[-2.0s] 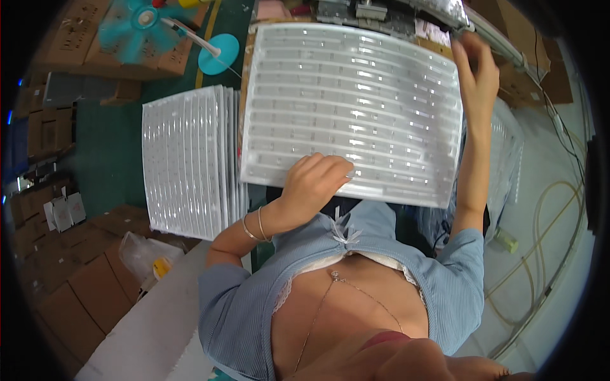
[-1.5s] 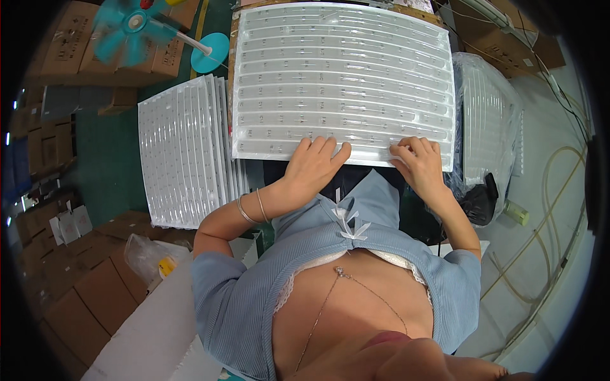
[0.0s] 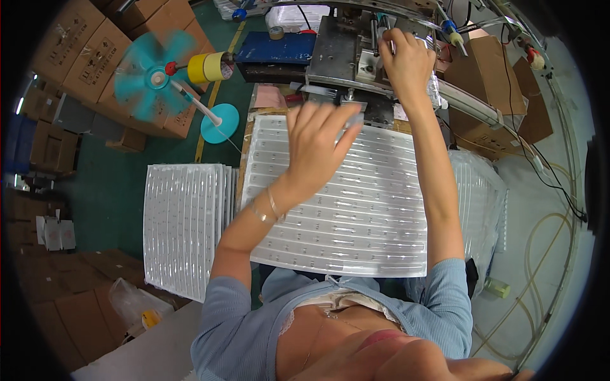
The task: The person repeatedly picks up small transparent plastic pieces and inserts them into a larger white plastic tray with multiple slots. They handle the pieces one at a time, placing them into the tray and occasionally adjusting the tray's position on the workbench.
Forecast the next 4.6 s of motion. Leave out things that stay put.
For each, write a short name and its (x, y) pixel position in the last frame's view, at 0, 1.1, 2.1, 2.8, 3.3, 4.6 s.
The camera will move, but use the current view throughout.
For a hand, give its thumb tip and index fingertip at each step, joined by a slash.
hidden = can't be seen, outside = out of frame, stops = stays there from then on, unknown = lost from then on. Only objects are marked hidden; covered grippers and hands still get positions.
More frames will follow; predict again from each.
small transparent plastic piece: (355, 120) (302, 197) hidden (306, 191) hidden hidden
small transparent plastic piece: (391, 46) hidden hidden (325, 177) hidden hidden
left hand: (355, 126)/(357, 109) (290, 197)/(303, 189) (391, 55)/(384, 41) (317, 165)/(327, 159) (353, 271)/(354, 265) (396, 145)/(402, 119)
right hand: (384, 43)/(389, 37) (401, 265)/(405, 257) (428, 94)/(432, 88) (404, 75)/(421, 58) (403, 270)/(404, 262) (466, 175)/(464, 165)

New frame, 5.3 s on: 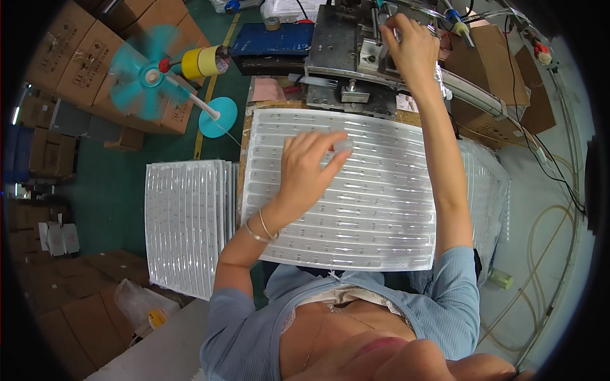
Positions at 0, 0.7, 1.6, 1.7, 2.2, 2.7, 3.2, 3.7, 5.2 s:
small transparent plastic piece: (342, 145) (284, 174) (308, 161) hidden hidden hidden (313, 187) hidden hidden
small transparent plastic piece: (396, 34) hidden hidden hidden hidden (335, 169) (328, 172) hidden hidden
small transparent plastic piece: hidden hidden (447, 188) (439, 166) (432, 70) (397, 33) hidden hidden hidden
left hand: (346, 153)/(344, 137) (264, 172)/(285, 166) (317, 160)/(324, 141) (318, 142)/(321, 120) (396, 45)/(389, 26) (342, 178)/(341, 161) (333, 183)/(332, 168) (392, 269)/(400, 264) (400, 41)/(386, 24)
right hand: (382, 29)/(393, 27) (450, 229)/(456, 220) (443, 197)/(452, 199) (439, 175)/(445, 175) (428, 79)/(435, 75) (384, 29)/(394, 27) (424, 72)/(435, 63) (492, 224)/(496, 216) (467, 204)/(466, 199)

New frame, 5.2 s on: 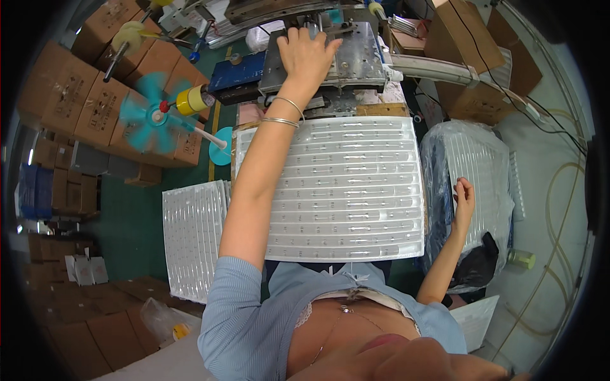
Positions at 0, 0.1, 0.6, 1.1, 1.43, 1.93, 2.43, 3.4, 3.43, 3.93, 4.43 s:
left hand: (334, 43)/(320, 33) (335, 41)/(324, 32) (402, 257)/(412, 246) (363, 230)/(366, 215) (232, 181)/(231, 178) (242, 169)/(238, 163) (305, 137)/(306, 128) (423, 192)/(432, 189) (428, 197)/(437, 194) (452, 216)/(457, 212) (450, 223)/(456, 217)
right hand: (459, 183)/(459, 178) (461, 184)/(462, 180) (453, 177)/(453, 172) (433, 159)/(431, 154) (418, 148)/(418, 142) (420, 145)/(420, 140) (442, 170)/(442, 165) (395, 253)/(396, 251) (396, 254)/(397, 252) (496, 223)/(494, 224) (492, 252)/(493, 252)

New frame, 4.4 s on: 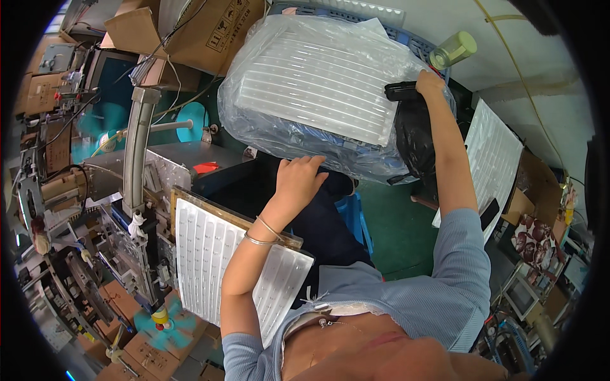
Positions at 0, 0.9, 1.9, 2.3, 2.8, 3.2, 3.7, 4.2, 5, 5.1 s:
black rectangular case: (402, 91) (411, 72) (420, 65) stops
left hand: (324, 175)/(321, 160) (319, 155)/(313, 148) (340, 140)/(332, 140) (338, 144)/(330, 140) (323, 103)/(318, 91) (252, 100)/(244, 95) (240, 91)/(233, 94) (236, 95)/(231, 102) (230, 90)/(222, 95) (230, 91)/(223, 95)
right hand: (421, 81)/(422, 76) (393, 89)/(392, 79) (350, 112)/(348, 106) (371, 100)/(371, 97) (394, 94)/(395, 93) (398, 87)/(401, 82) (395, 90)/(402, 90) (402, 78)/(409, 74) stops

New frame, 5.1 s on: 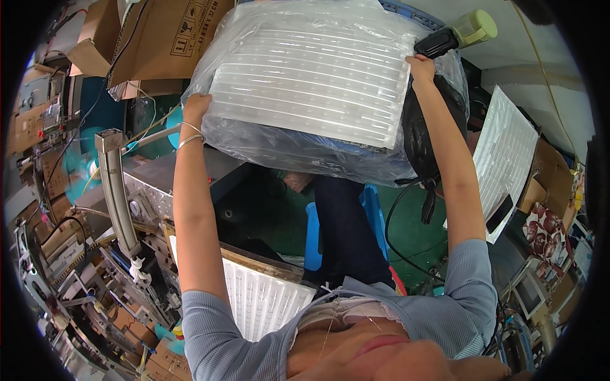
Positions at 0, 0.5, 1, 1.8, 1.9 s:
left hand: (209, 96)/(204, 101) (212, 115)/(209, 114) stops
right hand: (403, 58)/(412, 57) (395, 55)/(401, 55) (399, 56)/(409, 59) (398, 59)/(400, 54) (398, 58)/(400, 54)

